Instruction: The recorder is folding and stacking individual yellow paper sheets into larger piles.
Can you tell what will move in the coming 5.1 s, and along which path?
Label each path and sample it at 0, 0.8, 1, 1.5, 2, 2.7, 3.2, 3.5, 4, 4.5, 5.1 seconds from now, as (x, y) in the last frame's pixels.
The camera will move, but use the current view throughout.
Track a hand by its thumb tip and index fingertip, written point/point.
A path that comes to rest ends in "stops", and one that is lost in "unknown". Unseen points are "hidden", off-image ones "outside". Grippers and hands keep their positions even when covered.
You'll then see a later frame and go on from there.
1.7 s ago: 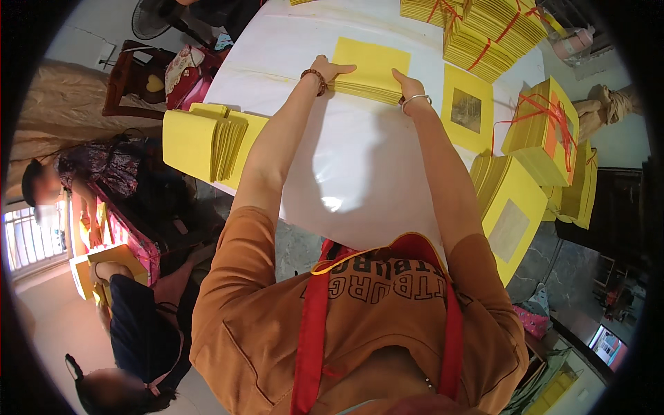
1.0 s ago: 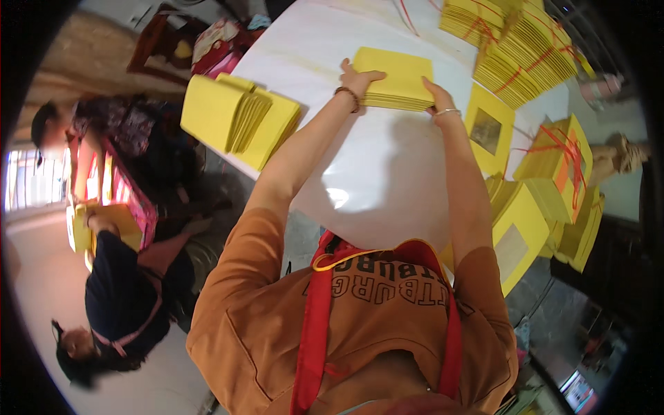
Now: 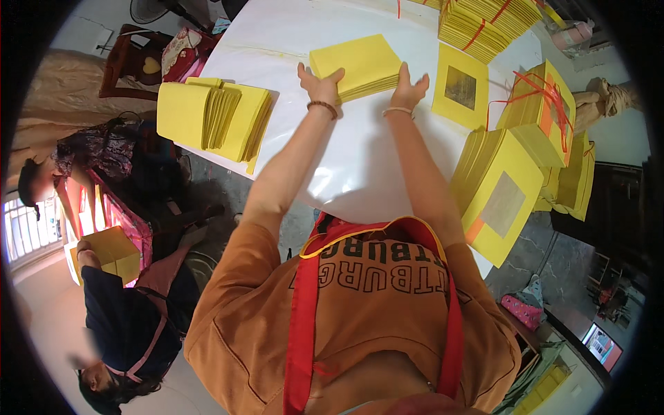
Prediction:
stack of folded yellow paper: (355, 66) (350, 59) (352, 57) (358, 59) (360, 60) (361, 45) (379, 40) (373, 40) (368, 39) (368, 38) (380, 35)
left hand: (343, 71)/(300, 65) (342, 71)/(298, 72) (344, 70)/(302, 72) (352, 75)/(304, 75) (356, 75)/(306, 71) (339, 41)/(304, 29) (372, 32)/(370, 11) (378, 51)/(380, 33) (352, 28)/(333, 19) (351, 28)/(337, 29) (366, 31)/(347, 28)
right hand: (400, 63)/(419, 72) (352, 87)/(374, 86) (363, 90)/(383, 89) (367, 84)/(369, 80) (373, 85)/(373, 83) (411, 58)/(418, 65) (405, 59)/(404, 59) (401, 62)/(397, 63) (400, 53)/(397, 54) (396, 55)/(396, 56) (405, 53)/(407, 51)

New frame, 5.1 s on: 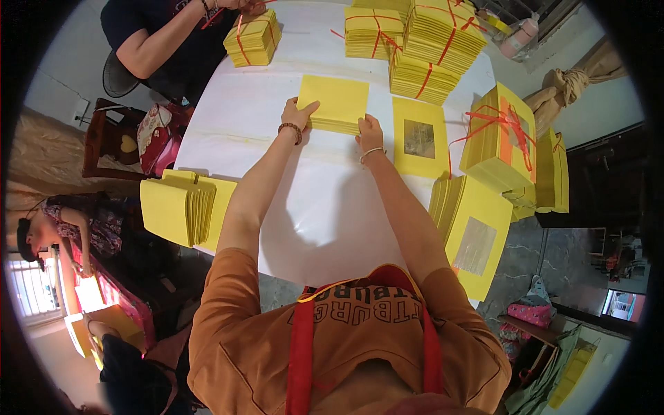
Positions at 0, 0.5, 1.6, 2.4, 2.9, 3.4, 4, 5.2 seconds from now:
stack of folded yellow paper: (333, 103) (334, 102) (325, 120) (328, 120) (324, 120) (323, 117) (326, 117) (320, 106)
yellow paper bundle tied with red ribbon: (371, 33) (371, 33) (373, 28) (339, 49) (334, 61) (334, 63) (327, 70) (327, 70)
left hand: (320, 103)/(302, 101) (319, 97)/(299, 96) (358, 21)/(363, 17) (344, 36)/(347, 34) (335, 51)/(333, 51) (338, 52)/(343, 45) (318, 112)/(321, 102) (292, 75)/(283, 83)
right hand: (359, 117)/(362, 113) (359, 112)/(370, 106) (352, 134)/(352, 124) (360, 132)/(359, 123) (350, 134)/(350, 124) (336, 131)/(352, 117) (333, 130)/(344, 116) (378, 131)/(383, 120)

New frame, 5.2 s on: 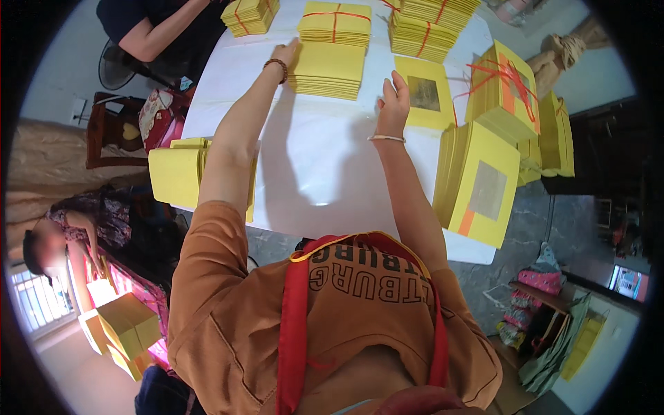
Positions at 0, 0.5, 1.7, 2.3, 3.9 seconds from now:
left hand: (299, 40)/(289, 49) (409, 127)/(415, 118) (452, 229)/(466, 212) (463, 215)/(458, 209) (458, 208)/(468, 190)
right hand: (387, 81)/(391, 73) (522, 217)/(524, 201) (496, 205)/(493, 197) (513, 206)/(492, 199) (491, 206)/(492, 194)

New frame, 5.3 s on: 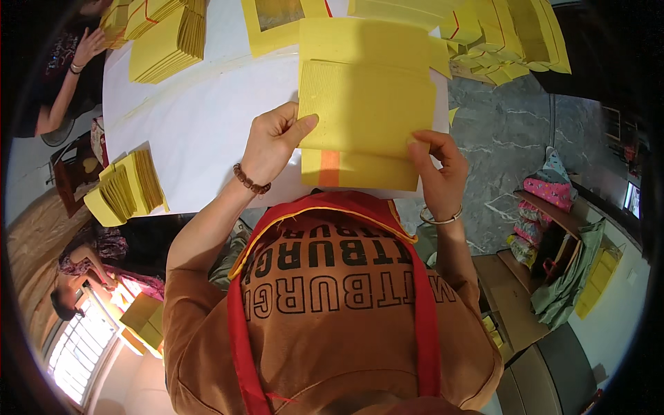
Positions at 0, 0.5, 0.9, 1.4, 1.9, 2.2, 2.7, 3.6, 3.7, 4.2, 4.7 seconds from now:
left hand: (308, 120)/(309, 127) (311, 113)/(307, 112) (313, 111)/(300, 100) (318, 112)/(334, 88) (340, 175)/(372, 134) (341, 169)/(368, 133) (337, 130)/(300, 76) (352, 136)/(299, 72) (346, 132)/(296, 71) (347, 148)/(371, 127) (378, 136)/(376, 123)
right hand: (410, 146)/(418, 134) (413, 130)/(416, 128) (412, 125)/(415, 126) (412, 121)/(416, 123) (410, 121)/(417, 117) (376, 132)/(381, 100) (374, 133)/(383, 95) (408, 128)/(418, 95) (408, 129)/(414, 97) (400, 137)/(416, 100) (430, 126)/(435, 97)

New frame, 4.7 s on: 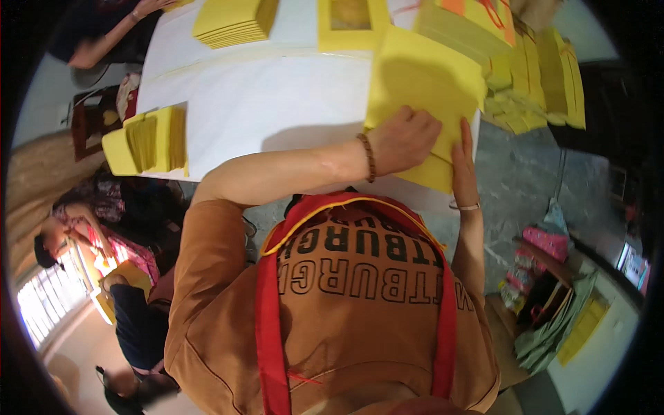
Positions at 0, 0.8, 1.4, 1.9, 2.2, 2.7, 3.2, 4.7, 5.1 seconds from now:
bunch of yellow sheets with silver foil: (423, 112) (236, 70) (240, 65) (244, 62) (237, 67) (231, 66) stops
left hand: (423, 146)/(424, 135) (236, 86)/(245, 68) (240, 82)/(248, 66) (241, 82)/(249, 66) (255, 71)/(263, 55) (369, 163)/(380, 144) (375, 138)/(367, 136) (369, 139)/(372, 134) (367, 139)/(371, 138)
right hand: (465, 150)/(471, 127) (444, 162)/(456, 129) (444, 161)/(456, 127) (439, 158)/(453, 125) (435, 153)/(450, 121) (436, 149)/(445, 123) (475, 144)/(447, 137) (444, 164)/(447, 136) (445, 163)/(448, 137)

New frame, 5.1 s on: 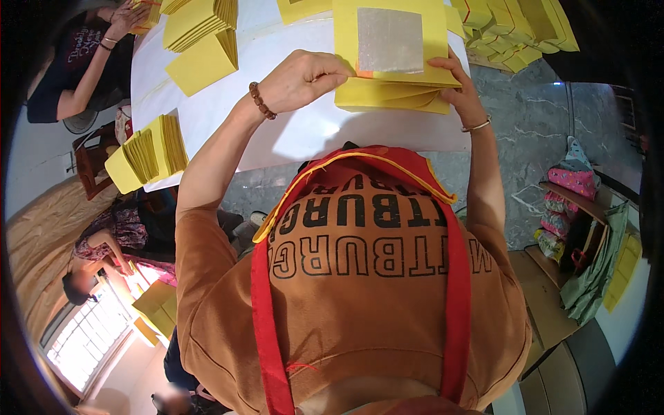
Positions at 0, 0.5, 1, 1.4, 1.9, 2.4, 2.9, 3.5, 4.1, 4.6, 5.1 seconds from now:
bunch of yellow sheets with silver foil: (391, 41) (389, 40) (388, 39) (389, 37) (390, 39) (392, 40) (387, 67) (391, 43) (388, 41) stops
left hand: (342, 78)/(347, 79) (377, 105)/(383, 75) (364, 88)/(392, 73) (360, 107)/(385, 78) (355, 84)/(368, 70) (335, 62)/(352, 42) (334, 92)/(344, 81) (337, 49)/(339, 62) (340, 42)/(337, 53) (338, 41)/(329, 38) (399, 112)/(413, 59)
right hand: (438, 90)/(431, 62) (437, 79)/(429, 60) (432, 76)/(428, 57) (435, 72)/(428, 54) (429, 91)/(428, 56) (432, 80)/(435, 51) (437, 106)/(433, 93) (436, 61)/(440, 64) (434, 47)/(444, 66) (432, 43)/(444, 59) (430, 42)/(441, 56)

